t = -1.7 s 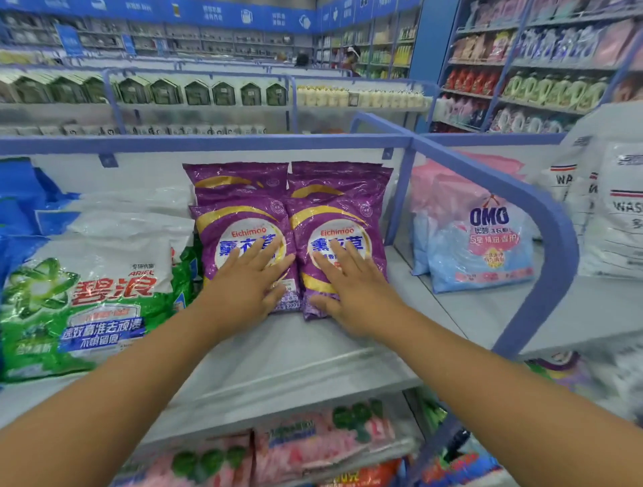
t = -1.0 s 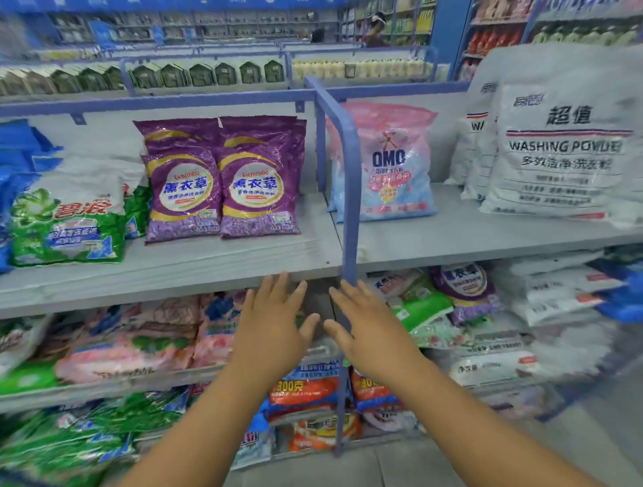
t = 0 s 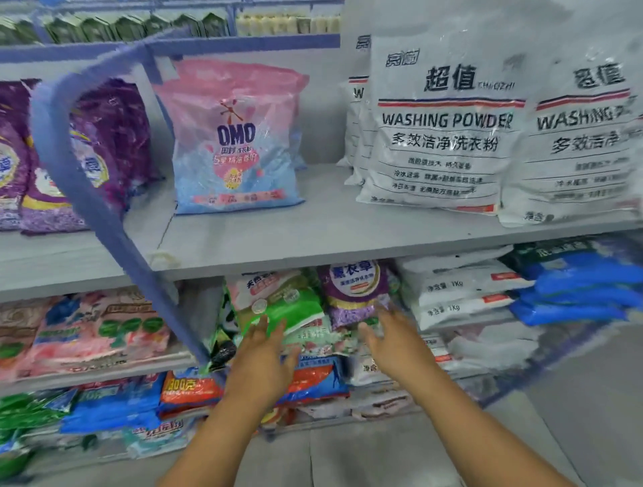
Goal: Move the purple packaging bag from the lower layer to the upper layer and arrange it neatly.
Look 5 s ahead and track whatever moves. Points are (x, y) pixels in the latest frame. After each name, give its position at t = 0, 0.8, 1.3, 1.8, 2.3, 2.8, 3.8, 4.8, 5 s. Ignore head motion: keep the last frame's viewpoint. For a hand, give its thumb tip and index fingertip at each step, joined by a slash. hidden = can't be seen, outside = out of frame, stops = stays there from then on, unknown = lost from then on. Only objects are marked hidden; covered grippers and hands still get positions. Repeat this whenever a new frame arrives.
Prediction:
purple lavender detergent bag: (356, 290) (375, 309) (447, 309) (449, 305) (442, 307) (431, 308) (349, 387) outside outside
purple lavender detergent bag: hidden hidden (367, 279) (370, 278) (370, 283) (369, 308) (221, 428) outside outside
left hand: (296, 345)/(280, 315) (347, 318)/(340, 305) (360, 291)/(353, 297) (361, 288)/(360, 299) (368, 274)/(350, 282) (380, 297)/(361, 312) (218, 476)/(211, 464) outside outside
right hand: (360, 325)/(372, 304) (379, 321)/(385, 308) (463, 316)/(458, 307) (464, 305)/(459, 298) (456, 303)/(452, 300) (444, 298)/(438, 296) (374, 388)/(365, 382) outside outside

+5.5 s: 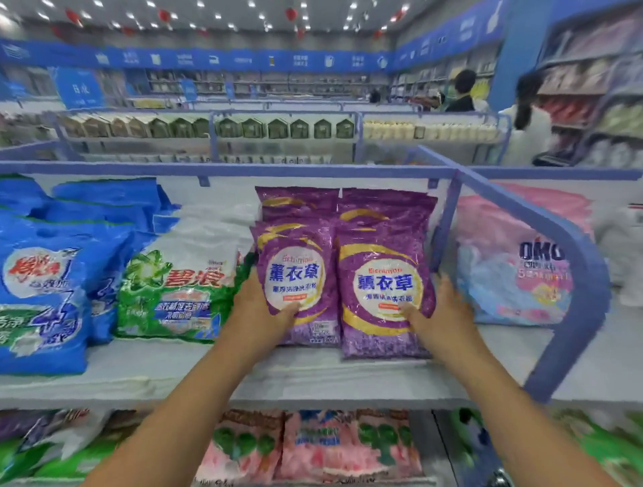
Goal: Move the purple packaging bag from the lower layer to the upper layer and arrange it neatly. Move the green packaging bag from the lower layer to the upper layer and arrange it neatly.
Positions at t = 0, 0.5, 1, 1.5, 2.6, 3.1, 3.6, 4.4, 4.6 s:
green and white soap powder bag: (577, 442) (577, 442) (577, 442) (577, 442) (565, 439) (564, 443) (579, 462) outside outside
green and white soap powder bag: (634, 432) (634, 432) (634, 432) (634, 432) (623, 426) (630, 421) (638, 454) outside outside
left hand: (301, 301)/(273, 265) (327, 326)/(321, 277) (378, 402)/(366, 346) outside (550, 445)/(525, 438) (576, 443)/(509, 459) (585, 454)/(525, 461) outside outside
right hand: (398, 305)/(425, 277) (364, 334)/(380, 286) (414, 406)/(426, 357) outside outside/(624, 430) (636, 441)/(619, 424) outside/(634, 434) outside outside

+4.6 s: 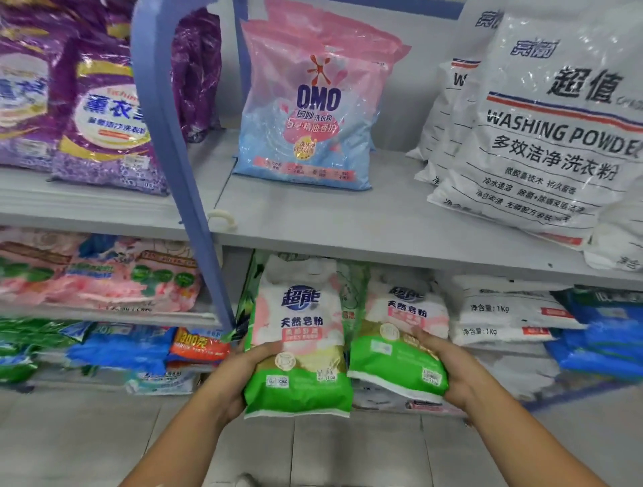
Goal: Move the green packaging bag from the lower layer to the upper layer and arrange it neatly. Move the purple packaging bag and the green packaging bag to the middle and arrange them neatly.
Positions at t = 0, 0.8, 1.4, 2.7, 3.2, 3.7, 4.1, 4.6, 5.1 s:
green and white soap powder bag: (298, 336) outside outside outside outside outside stops
green and white soap powder bag: (402, 333) (332, 486) (3, 476) outside outside outside stops
left hand: (286, 350)/(284, 341) outside outside outside outside outside outside outside outside
right hand: (406, 336)/(393, 339) outside/(315, 419) (3, 451)/(22, 412) outside outside/(31, 249) outside outside outside outside

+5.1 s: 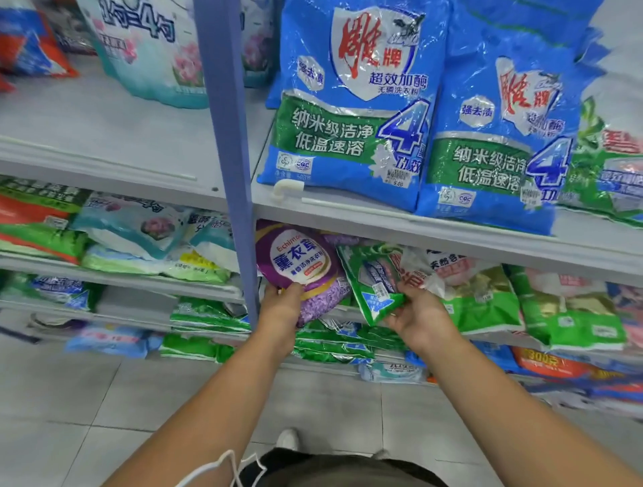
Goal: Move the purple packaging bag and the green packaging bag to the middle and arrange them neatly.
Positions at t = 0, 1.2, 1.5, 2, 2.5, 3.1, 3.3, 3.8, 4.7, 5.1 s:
purple lavender detergent bag: (299, 266) (334, 322) (354, 319) (383, 269) (377, 292) (504, 405) (607, 417) (572, 152) (614, 137) outside
green and white Ariel detergent bag: (390, 278) (490, 377) (513, 392) (487, 334) (509, 350) outside outside outside outside (638, 179)
left hand: (307, 286)/(292, 271) (343, 351)/(327, 335) (365, 350)/(350, 335) (383, 275)/(367, 267) (386, 293)/(371, 280) (587, 463)/(499, 399) outside/(592, 418) (612, 187)/outside outside outside
right hand: (394, 287)/(388, 284) (505, 358)/(484, 346) (537, 386)/(517, 359) (513, 330)/(493, 308) (535, 349)/(509, 329) outside outside outside outside/(630, 147) outside

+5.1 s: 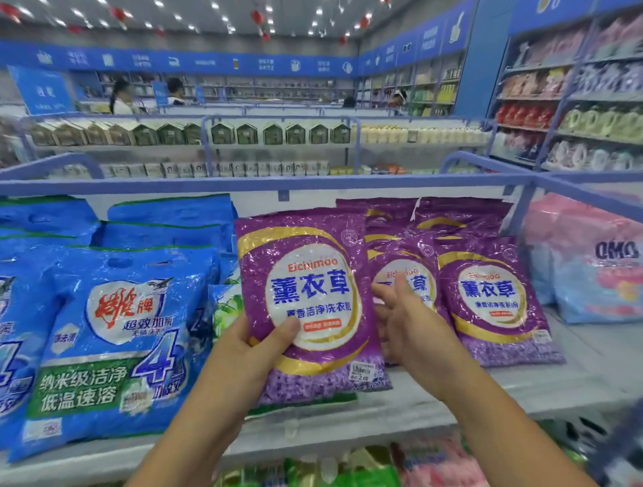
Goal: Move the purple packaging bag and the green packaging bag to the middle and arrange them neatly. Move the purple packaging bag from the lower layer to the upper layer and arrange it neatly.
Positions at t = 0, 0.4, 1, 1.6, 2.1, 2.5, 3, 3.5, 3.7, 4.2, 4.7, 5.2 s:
purple lavender detergent bag: (311, 301) (408, 302) (406, 316) stops
purple lavender detergent bag: (49, 473) (49, 473) (49, 473) (49, 473) (49, 473) (49, 473) (49, 473) outside outside outside outside outside
left hand: (305, 320)/(298, 310) (413, 338)/(379, 271) (420, 352)/(394, 314) outside outside outside (87, 464)/outside outside outside outside outside outside
right hand: (380, 272)/(353, 289) (423, 323)/(467, 275) (424, 327)/(430, 286) outside/(298, 433) outside outside/(130, 486) (118, 475)/(144, 467) (107, 466)/(135, 465) outside outside outside outside

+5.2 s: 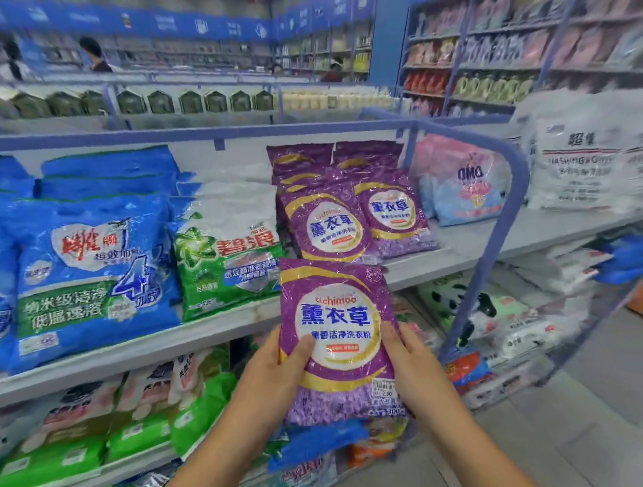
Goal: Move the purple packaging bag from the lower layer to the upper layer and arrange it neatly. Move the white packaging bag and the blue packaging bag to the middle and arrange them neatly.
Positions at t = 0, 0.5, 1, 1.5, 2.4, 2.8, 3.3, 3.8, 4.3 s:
purple lavender detergent bag: (329, 226) (329, 226) (329, 226) (329, 226) (329, 226) (329, 234) (324, 213) (325, 222) (325, 222)
purple lavender detergent bag: (339, 339) (401, 189) (405, 219) (404, 223) (397, 210) (399, 216) stops
left hand: (310, 331)/(315, 323) (391, 220)/(383, 213) (413, 262)/(389, 223) (406, 216)/(367, 203) (398, 197)/(368, 177) (346, 243)/(288, 228) (348, 219)/(295, 194) (219, 241)/(190, 228) (213, 221)/(186, 223)
right hand: (385, 318)/(376, 323) (423, 198)/(424, 186) (418, 220)/(418, 210) (412, 201)/(411, 201) (412, 189)/(420, 181) (343, 218)/(351, 207) (335, 202)/(348, 192) (275, 225)/(276, 219) (254, 215)/(264, 210)

